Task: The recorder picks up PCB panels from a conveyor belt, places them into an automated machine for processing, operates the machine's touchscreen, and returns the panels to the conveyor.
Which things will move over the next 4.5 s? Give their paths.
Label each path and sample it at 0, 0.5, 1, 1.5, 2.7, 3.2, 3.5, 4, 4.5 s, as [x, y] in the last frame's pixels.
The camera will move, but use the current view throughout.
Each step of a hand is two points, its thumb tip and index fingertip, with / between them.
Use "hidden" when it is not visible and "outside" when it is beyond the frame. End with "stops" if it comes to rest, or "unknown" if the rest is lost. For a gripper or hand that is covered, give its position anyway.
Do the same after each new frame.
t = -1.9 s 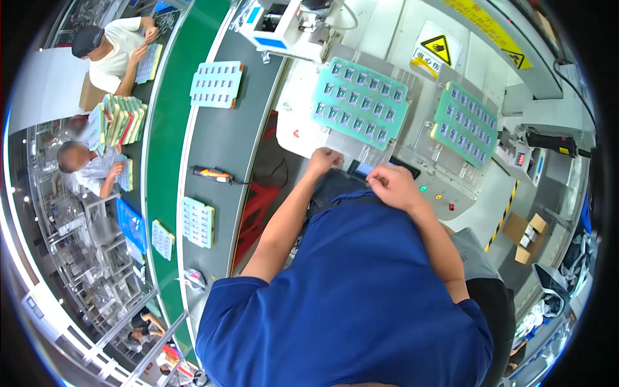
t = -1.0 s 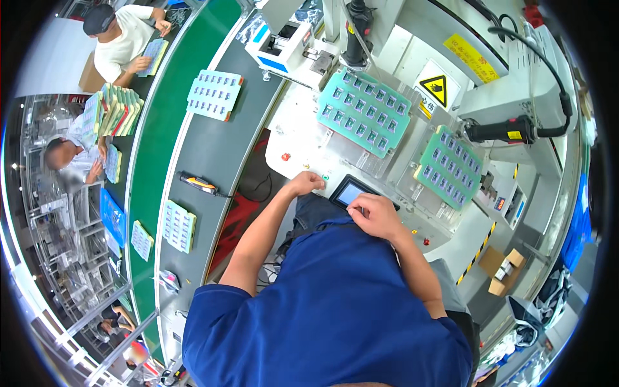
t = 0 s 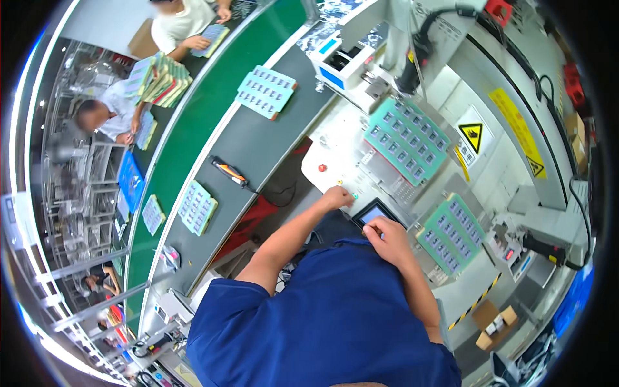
green PCB panel tray with yellowish base: [452, 235] [452, 235] [452, 235] [452, 235] [452, 236] [424, 224] [388, 209] [344, 196] [321, 190]
left hand: [353, 198]/[349, 203] [349, 199]/[343, 202] [343, 203]/[337, 203] [414, 211]/[417, 207] [425, 214]/[422, 214] [380, 206]/[383, 205] [339, 200]/[345, 194] [295, 193]/[301, 194] [275, 189]/[282, 179]
right hand: [366, 229]/[369, 229] [362, 231]/[364, 229] [387, 227]/[387, 226] [468, 261]/[468, 256] [469, 262]/[467, 258] [456, 250]/[452, 244] [432, 228]/[426, 223] [395, 205]/[390, 201] [374, 195]/[369, 192]

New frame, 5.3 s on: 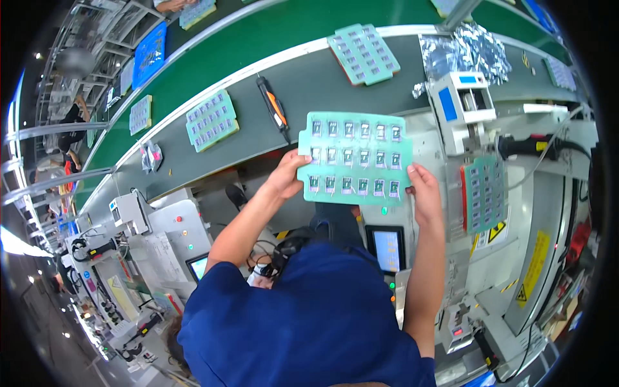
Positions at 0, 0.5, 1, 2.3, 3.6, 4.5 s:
green PCB panel tray with yellowish base: [355, 158] [295, 63] [275, 26] [254, 35] stops
left hand: [311, 158]/[320, 151] [269, 79]/[272, 75] [257, 37]/[257, 37] [241, 45]/[243, 45] [372, 92]/[372, 94] [372, 95]/[367, 91]
right hand: [409, 167]/[402, 163] [372, 181]/[365, 174] [354, 201]/[348, 193] [387, 85]/[387, 87] [399, 81]/[393, 88] [346, 39]/[352, 42]

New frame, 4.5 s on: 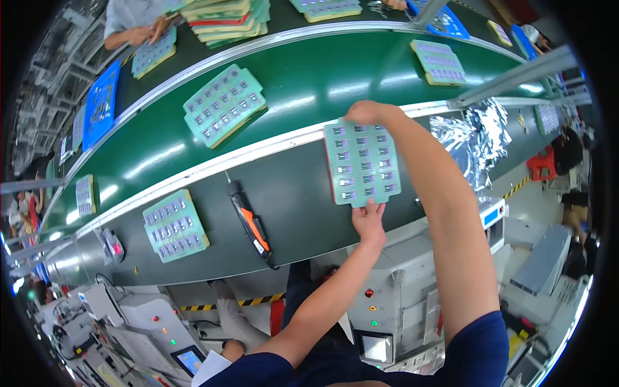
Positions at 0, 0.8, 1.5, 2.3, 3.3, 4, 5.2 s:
green PCB panel tray with red base: [362, 162] [310, 208] [363, 304] [403, 367] [415, 355] [410, 353] [414, 359]
left hand: [371, 198]/[365, 190] [260, 238]/[264, 217] [310, 271]/[319, 261] [404, 353]/[404, 345] [420, 340]/[415, 337] [413, 342]/[411, 335] [435, 338]/[436, 333]
right hand: [346, 119]/[350, 119] [352, 171]/[351, 164] [398, 312]/[390, 309] [407, 373]/[400, 371] [418, 366]/[414, 361] [412, 366]/[407, 364] [425, 356]/[430, 351]

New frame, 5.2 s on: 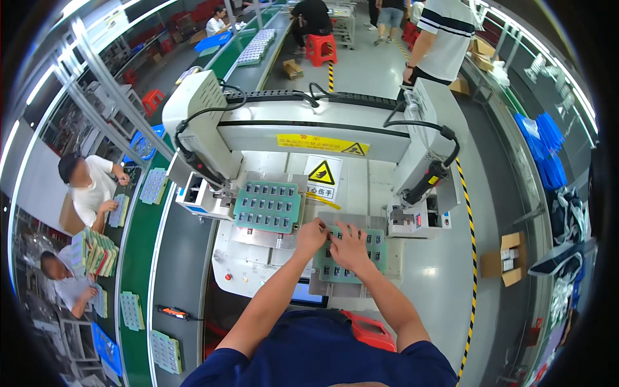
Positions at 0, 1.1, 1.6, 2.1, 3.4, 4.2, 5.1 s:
left hand: [328, 230]/[322, 227] [324, 225]/[323, 222] [335, 234]/[333, 226] [344, 239]/[338, 227] [342, 244]/[346, 241] [355, 235]/[354, 230] [364, 236]/[359, 227]
right hand: [334, 246]/[334, 239] [361, 240]/[357, 230] [345, 249]/[342, 240] [358, 249]/[355, 240] [371, 250]/[365, 239] [369, 257]/[367, 246] [375, 258]/[372, 247]

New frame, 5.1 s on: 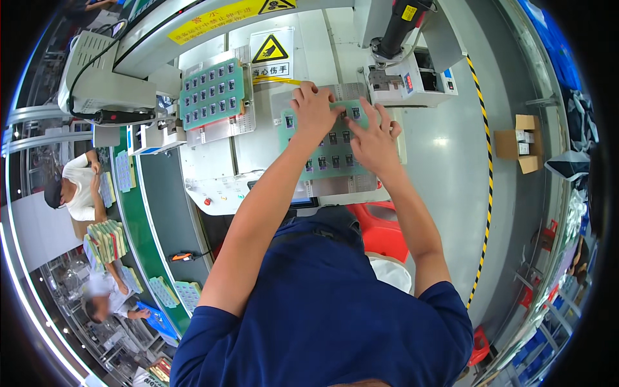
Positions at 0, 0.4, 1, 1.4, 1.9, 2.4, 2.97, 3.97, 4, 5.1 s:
left hand: [341, 110]/[330, 100] [353, 110]/[340, 98] [352, 105]/[338, 93] [336, 100]/[331, 94] [345, 134]/[351, 131] [338, 127]/[350, 122] [354, 149]/[353, 133] [349, 129]/[350, 122] [350, 131]/[350, 123] [340, 129]/[335, 119]
right hand: [359, 138]/[352, 123] [374, 126]/[365, 112] [367, 124]/[361, 116] [381, 124]/[370, 113] [382, 146]/[370, 135] [380, 155]/[369, 142] [376, 158]/[365, 145] [368, 153]/[363, 144] [368, 153]/[363, 144] [364, 154]/[353, 142]

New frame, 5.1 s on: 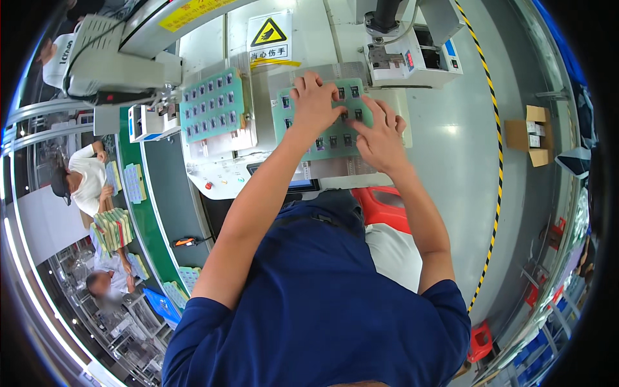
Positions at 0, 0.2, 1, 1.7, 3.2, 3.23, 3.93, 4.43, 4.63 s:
left hand: [341, 111]/[335, 101] [345, 110]/[327, 91] [346, 105]/[333, 90] [318, 115]/[317, 106] [301, 117]/[293, 112] [303, 117]/[295, 112] [318, 113]/[304, 110] [315, 112]/[303, 111] [295, 116]/[286, 116]
right hand: [365, 138]/[354, 125] [364, 138]/[353, 123] [363, 130]/[354, 115] [359, 134]/[348, 119] [345, 132]/[338, 122] [345, 133]/[337, 123] [336, 137]/[328, 128] [338, 133]/[330, 125] [341, 127]/[331, 120]

